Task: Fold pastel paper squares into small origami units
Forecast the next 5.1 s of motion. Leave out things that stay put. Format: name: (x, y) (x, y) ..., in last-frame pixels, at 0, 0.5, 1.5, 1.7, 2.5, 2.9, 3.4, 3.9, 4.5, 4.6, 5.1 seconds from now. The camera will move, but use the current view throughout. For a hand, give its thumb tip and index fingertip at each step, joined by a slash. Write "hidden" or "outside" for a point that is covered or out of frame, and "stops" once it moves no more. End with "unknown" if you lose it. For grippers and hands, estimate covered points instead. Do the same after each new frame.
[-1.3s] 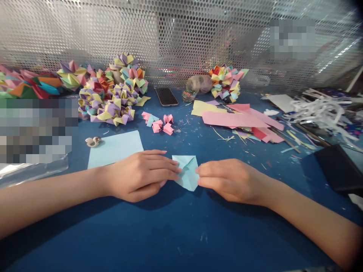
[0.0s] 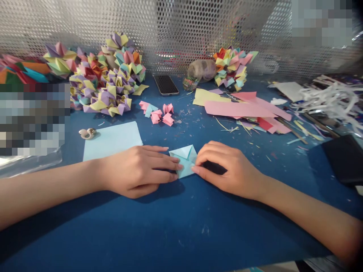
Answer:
small folded light blue paper: (185, 161) (184, 159) (186, 159) (187, 157) (189, 160) (186, 151) stops
left hand: (160, 182)/(178, 182) (158, 179)/(185, 180) (164, 186)/(187, 180) (167, 190)/(187, 180) (167, 190)/(186, 180) (162, 172)/(179, 161) (164, 186)/(182, 164) (170, 208)/(187, 170) (173, 206)/(188, 170) (173, 204)/(188, 171) (172, 203)/(186, 171)
right hand: (195, 167)/(198, 170) (193, 164)/(197, 167) (190, 168)/(198, 163) (187, 169)/(199, 160) (205, 156)/(195, 156) (200, 161)/(200, 161) (195, 173)/(195, 175) (194, 165)/(197, 167) (192, 164)/(198, 166) (193, 164)/(199, 166) (205, 177)/(197, 176)

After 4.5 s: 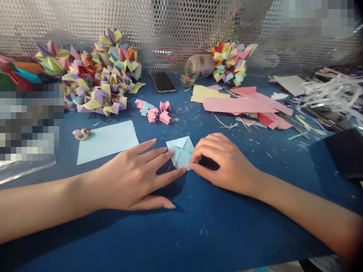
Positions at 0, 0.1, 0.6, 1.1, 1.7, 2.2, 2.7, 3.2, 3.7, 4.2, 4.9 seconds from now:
left hand: (170, 206)/(185, 169) (170, 205)/(185, 170) (169, 204)/(183, 170) (169, 197)/(181, 167) (169, 193)/(170, 168) (168, 193)/(181, 166) (166, 183)/(178, 161) (167, 189)/(178, 164) (166, 192)/(179, 167) (168, 208)/(187, 174) (172, 202)/(187, 172)
right hand: (189, 163)/(196, 165) (191, 163)/(196, 165) (202, 176)/(195, 175) (192, 171)/(193, 164) (191, 162)/(192, 160) (187, 158)/(187, 149) (204, 148)/(197, 148) (194, 161)/(193, 164) (194, 172)/(196, 173) (192, 167)/(195, 166) (190, 165)/(195, 165)

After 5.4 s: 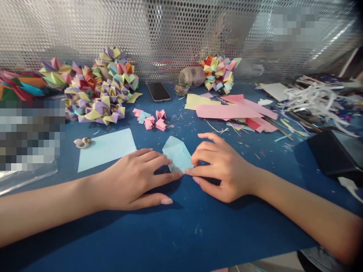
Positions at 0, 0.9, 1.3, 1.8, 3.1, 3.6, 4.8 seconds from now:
small folded light blue paper: (178, 154) (175, 153) (175, 153) (176, 154) (178, 162) stops
left hand: (168, 203)/(183, 175) (162, 195)/(173, 173) (162, 194)/(178, 173) (162, 192)/(176, 174) (163, 208)/(180, 185) (164, 208)/(178, 184) (158, 191)/(169, 179)
right hand: (197, 176)/(192, 178) (187, 166)/(187, 167) (185, 161)/(186, 160) (193, 155)/(176, 149) (186, 177)/(192, 180) (187, 175)/(192, 179) (183, 174)/(185, 175)

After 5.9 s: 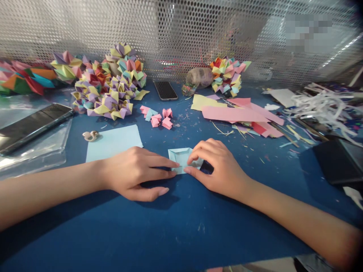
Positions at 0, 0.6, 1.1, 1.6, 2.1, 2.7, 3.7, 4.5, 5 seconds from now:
left hand: (163, 189)/(175, 180) (166, 195)/(179, 181) (168, 186)/(182, 163) (165, 195)/(182, 173) (168, 199)/(186, 177) (167, 193)/(180, 172) (166, 194)/(177, 176) (165, 195)/(181, 176) (166, 199)/(186, 178)
right hand: (187, 168)/(191, 164) (209, 154)/(195, 156) (196, 176)/(197, 178) (194, 170)/(197, 174) (191, 170)/(197, 168) (193, 175)/(195, 171) (190, 163)/(193, 162) (199, 183)/(190, 178) (202, 184)/(193, 180)

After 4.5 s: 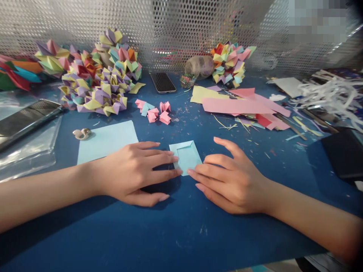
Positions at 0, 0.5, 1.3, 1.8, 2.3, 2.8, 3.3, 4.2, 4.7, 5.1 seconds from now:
right hand: (200, 183)/(190, 177) (203, 184)/(194, 179) (197, 173)/(198, 169) (192, 160)/(196, 161) (211, 164)/(200, 155) (207, 164)/(197, 161) (199, 177)/(195, 174) (204, 186)/(191, 180) (208, 181)/(194, 181) (210, 180)/(196, 178)

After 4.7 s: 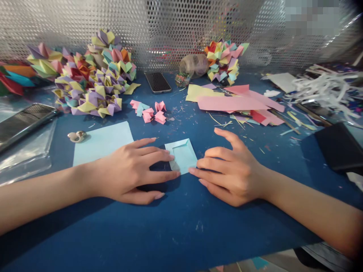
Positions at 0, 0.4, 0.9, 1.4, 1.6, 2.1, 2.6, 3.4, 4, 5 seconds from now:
small folded light blue paper: (181, 156) (182, 156) (182, 156) (179, 154) (178, 154) (180, 153) (182, 153) (181, 153) (181, 149) (186, 164)
left hand: (159, 194)/(178, 177) (158, 193)/(178, 177) (158, 193)/(177, 177) (158, 189)/(172, 171) (159, 188)/(175, 170) (160, 190)/(176, 173) (160, 190)/(177, 174) (159, 190)/(182, 170) (159, 189)/(188, 166) (160, 186)/(180, 162)
right hand: (203, 178)/(190, 179) (205, 177)/(192, 176) (204, 175)/(202, 174) (189, 159)/(191, 162) (188, 158)/(190, 160) (194, 154)/(191, 145) (212, 155)/(194, 152) (205, 162)/(194, 164) (203, 160)/(191, 155) (206, 162)/(194, 156)

